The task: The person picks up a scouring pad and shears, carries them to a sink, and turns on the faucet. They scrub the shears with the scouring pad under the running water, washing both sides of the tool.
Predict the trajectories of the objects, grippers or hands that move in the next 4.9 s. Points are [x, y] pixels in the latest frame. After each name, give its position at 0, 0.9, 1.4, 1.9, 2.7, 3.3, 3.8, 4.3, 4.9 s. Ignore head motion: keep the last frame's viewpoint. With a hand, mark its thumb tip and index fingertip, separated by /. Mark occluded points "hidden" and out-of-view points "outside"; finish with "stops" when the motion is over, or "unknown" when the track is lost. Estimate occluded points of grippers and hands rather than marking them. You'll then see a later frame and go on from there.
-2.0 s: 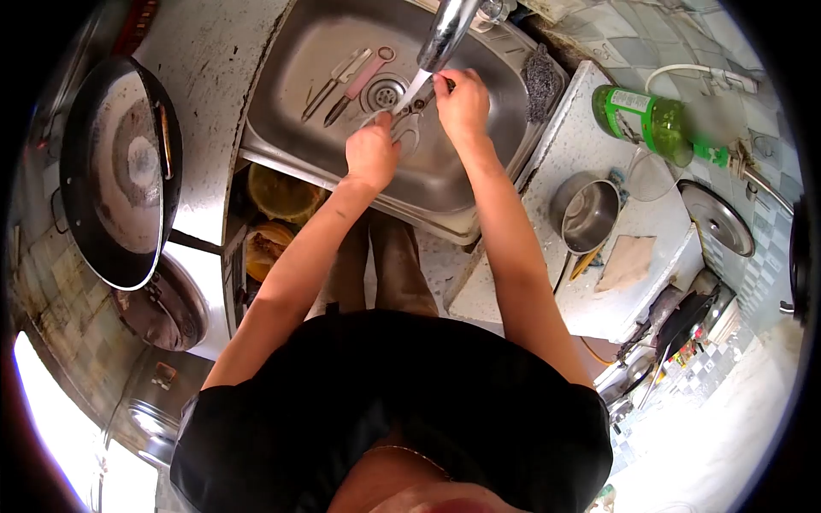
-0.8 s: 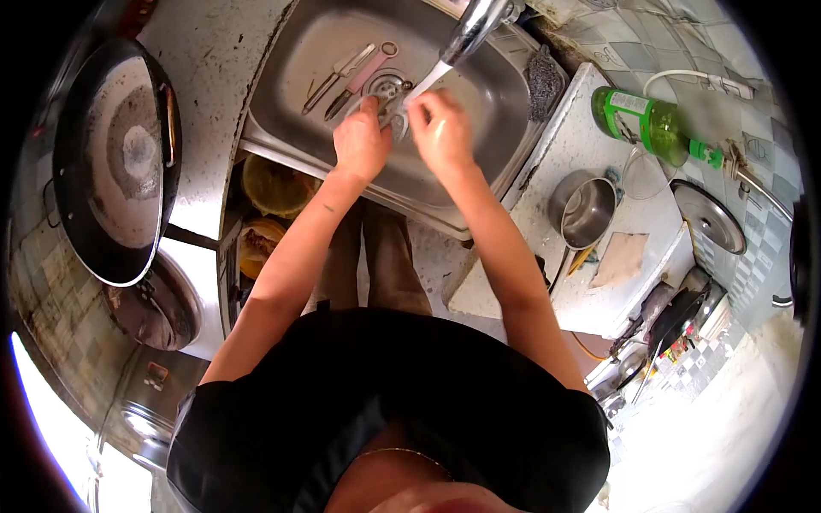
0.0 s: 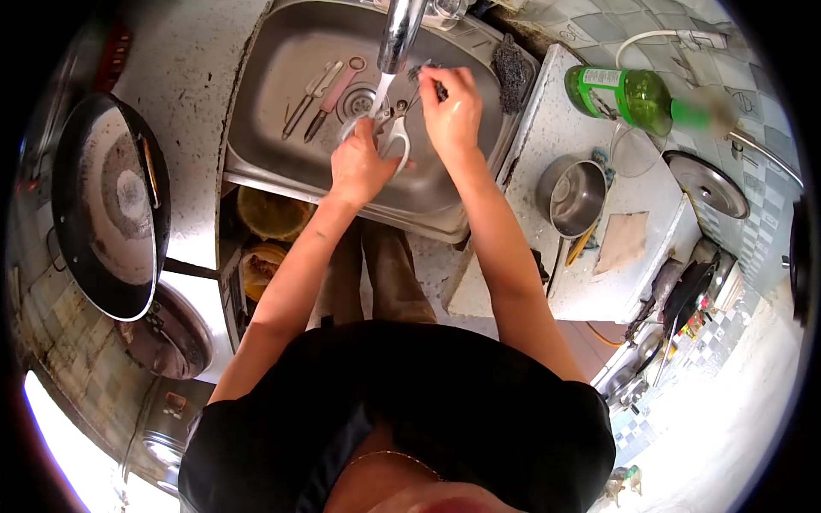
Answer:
white-handled kitchen shears: [395, 117] [392, 124] [393, 131] [384, 121] [376, 130] [385, 126] [366, 129] [359, 142] [369, 115]
small steel wool scouring pad: [436, 85] [431, 83] [434, 85] [414, 109] [405, 130] [410, 106] hidden hidden [403, 103]
left hand: [400, 150]/[371, 124] [397, 140]/[390, 161] [395, 156]/[384, 170] [384, 148]/[384, 158] [384, 144]/[388, 155] [395, 155]/[390, 156] [389, 138]/[387, 145] [396, 145]/[388, 157] [393, 145]/[388, 142]
right hand: [414, 84]/[415, 80] [410, 79]/[413, 75] [415, 77]/[414, 75] [406, 88]/[408, 83] [403, 112]/[403, 109] [386, 111]/[387, 107] [374, 112]/[373, 109] [371, 119]/[369, 117] [390, 99]/[392, 97]

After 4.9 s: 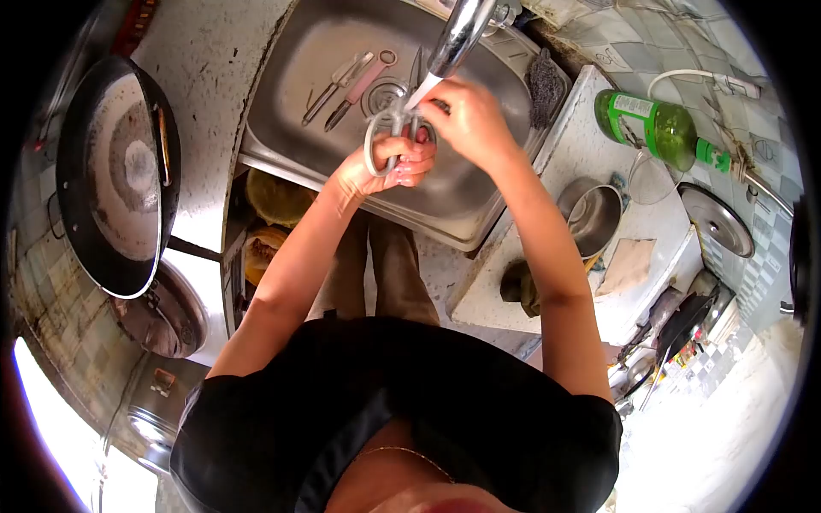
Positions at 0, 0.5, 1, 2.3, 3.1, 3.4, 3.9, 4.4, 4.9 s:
white-handled kitchen shears: [403, 113] [392, 84] [403, 96] [382, 108] [377, 98] [362, 92] [411, 108] [401, 104] [395, 110]
small steel wool scouring pad: [437, 105] [468, 99] [427, 119] [468, 114] [449, 148] [441, 161] [484, 117] [455, 120] [424, 124]
left hand: [423, 147]/[418, 144] [406, 105]/[417, 111] [410, 115]/[397, 105] [358, 61]/[405, 66] [353, 68]/[409, 63] [311, 62]/[366, 39] [379, 104]/[400, 88] [403, 114]/[411, 129] [397, 114]/[402, 132]
right hand: [425, 100]/[427, 97] [445, 86]/[450, 80] [419, 106]/[423, 100] [441, 94]/[446, 97] [384, 121]/[384, 114] [423, 130]/[428, 134] [474, 80]/[460, 90] [433, 100]/[433, 90] [415, 103]/[419, 103]

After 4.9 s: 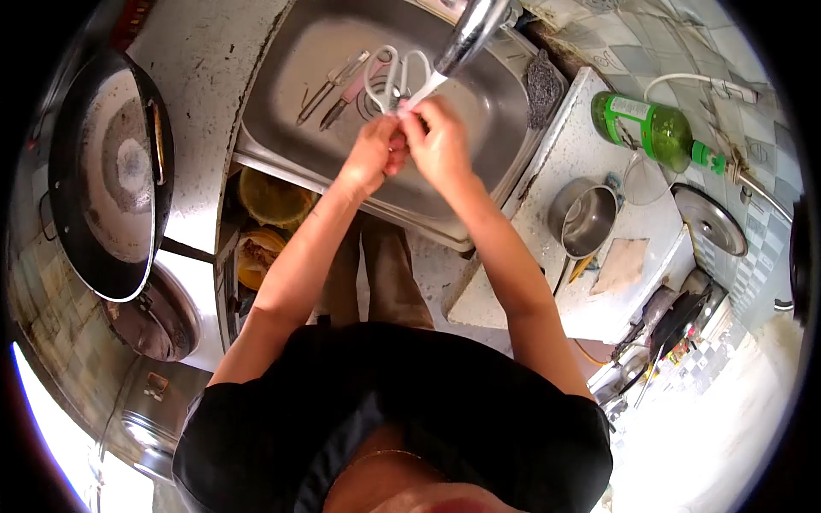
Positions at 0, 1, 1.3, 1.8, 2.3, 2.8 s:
white-handled kitchen shears: [394, 109] [408, 127] [402, 124] [396, 123] [398, 121] [385, 123]
small steel wool scouring pad: [423, 124] [438, 97] hidden hidden hidden [428, 107]
left hand: [396, 113]/[401, 132] [409, 137]/[408, 155] [399, 137]/[389, 141] [398, 134]/[391, 141] [393, 132]/[384, 139] [384, 134]/[377, 140]
right hand: [414, 102]/[418, 102] [426, 82]/[431, 81] [417, 76]/[419, 74] [401, 86]/[403, 81] [413, 88]/[418, 88] [400, 100]/[400, 91]

